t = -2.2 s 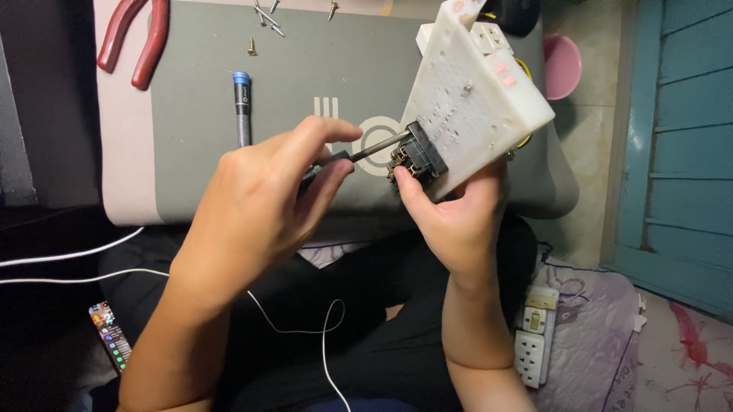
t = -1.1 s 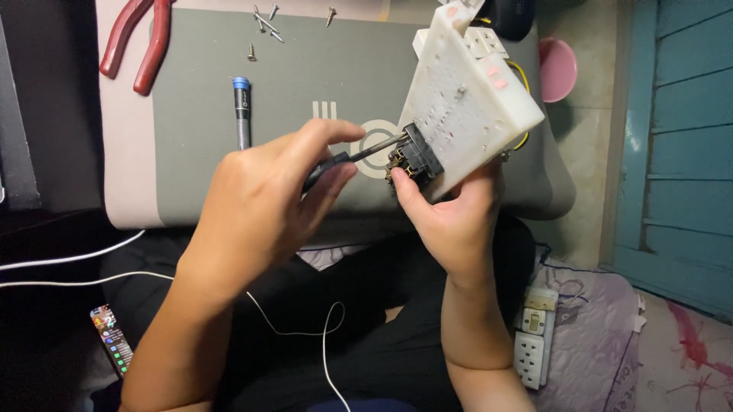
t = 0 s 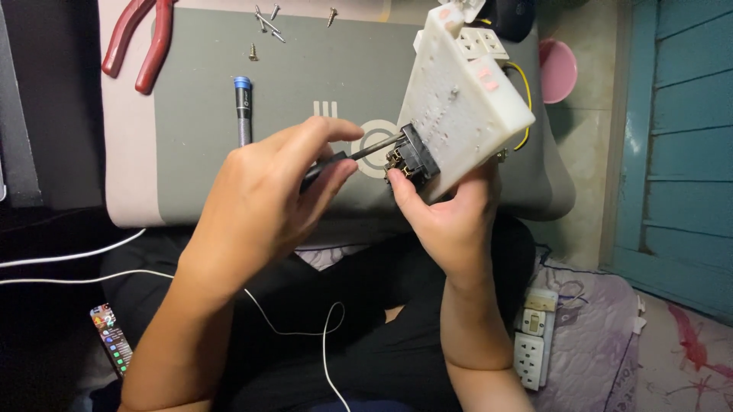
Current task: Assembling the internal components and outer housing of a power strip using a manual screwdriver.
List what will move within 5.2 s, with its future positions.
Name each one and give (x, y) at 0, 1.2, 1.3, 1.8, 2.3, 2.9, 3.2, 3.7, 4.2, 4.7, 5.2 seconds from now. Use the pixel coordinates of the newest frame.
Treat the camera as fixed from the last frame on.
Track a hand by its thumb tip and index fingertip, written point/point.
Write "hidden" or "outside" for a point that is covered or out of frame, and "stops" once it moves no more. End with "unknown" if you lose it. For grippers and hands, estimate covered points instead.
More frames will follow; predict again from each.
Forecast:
white perforated mounting board with black socket base: (460, 111) (585, 98) (597, 108) (585, 108) (526, 106) (520, 124) (520, 126) (518, 122) (504, 118) (508, 105) (502, 100)
black-handled screwdriver: (341, 159) (212, 115) (204, 112) stops
white three-outlet socket cover: (478, 45) (478, 45) (478, 45) (471, 58) (455, 142) (445, 155) (444, 161) (443, 160) (440, 163) (445, 142) (442, 139)
left hand: (354, 166)/(355, 137) (265, 96)/(258, 69) (334, 98)/(336, 72) (437, 70)/(438, 45) (418, 179)/(402, 140) (414, 188)/(403, 159) (415, 192)/(401, 160) (410, 183)/(398, 161) (413, 188)/(385, 148) (390, 165)/(366, 116) (263, 45)/(243, 25)
right hand: (397, 170)/(451, 136) (631, 129)/(565, 59) (646, 131)/(580, 61) (628, 131)/(574, 58) (540, 148)/(502, 76) (445, 164)/(488, 98) (442, 165)/(485, 99) (441, 160)/(476, 88) (457, 165)/(453, 79) (470, 143)/(479, 74) (467, 136)/(472, 70)

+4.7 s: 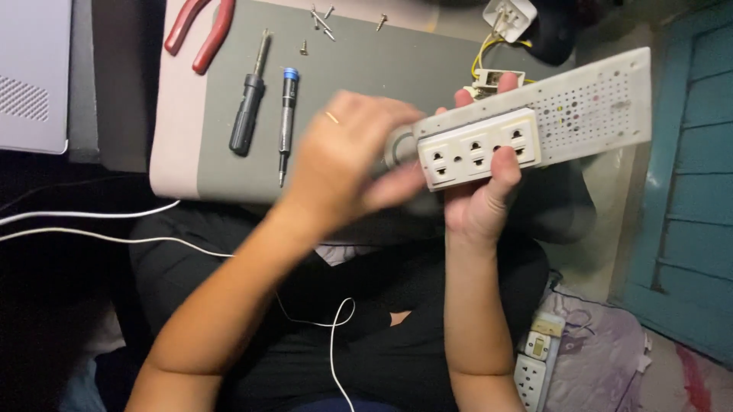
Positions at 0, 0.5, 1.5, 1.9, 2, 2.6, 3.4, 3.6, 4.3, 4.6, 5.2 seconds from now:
white perforated mounting board with black socket base: (544, 120) (539, 114) (558, 121) (539, 122) (531, 126) (535, 134) (530, 128) (531, 127) (518, 129) (525, 129) (545, 134)
black-handled screwdriver: (251, 93) (251, 93) (251, 93) (251, 93) (251, 93) (251, 93) (251, 93) (251, 93) (254, 89) (248, 89) (384, 168)
white three-outlet socket cover: (478, 149) (475, 146) (493, 149) (473, 147) (464, 151) (463, 152) (467, 150) (468, 150) (487, 150) (482, 149) (478, 150)
long silver screw: (323, 26) (323, 26) (404, 116) (448, 164) (446, 159) hidden hidden (450, 164) (477, 158) (468, 157) (453, 159)
left hand: (425, 162)/(408, 113) (312, 40)/(298, 18) (341, 35)/(338, 40) (429, 148)/(428, 162) (427, 158)/(423, 165) (418, 158)/(426, 171) (440, 169)/(431, 168) (432, 165)/(432, 169) (264, 105)/(239, 80) (239, 106)/(232, 81) (375, 166)/(384, 160)
right hand: (504, 151)/(517, 88) (502, 144)/(511, 84) (524, 148)/(528, 86) (489, 147)/(507, 95) (475, 151)/(509, 100) (468, 154)/(510, 107) (477, 154)/(503, 103) (480, 153)/(502, 102) (521, 142)/(506, 104) (516, 143)/(510, 106) (498, 148)/(525, 107)

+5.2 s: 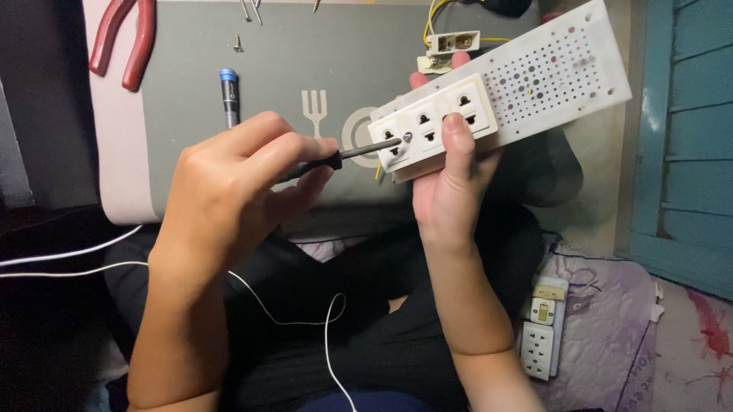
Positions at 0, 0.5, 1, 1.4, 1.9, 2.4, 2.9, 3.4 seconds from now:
white three-outlet socket cover: (433, 124) (426, 127) stops
long silver screw: (408, 137) (397, 141) stops
left hand: (323, 158)/(328, 151) (328, 163)/(331, 159) (327, 174)/(322, 162) (332, 184)/(325, 149) (325, 170)/(331, 147) (327, 175)/(319, 128) (327, 179)/(334, 142) (323, 173)/(318, 128)
right hand: (452, 118)/(479, 67) (434, 129)/(485, 70) (422, 135)/(488, 73) stops

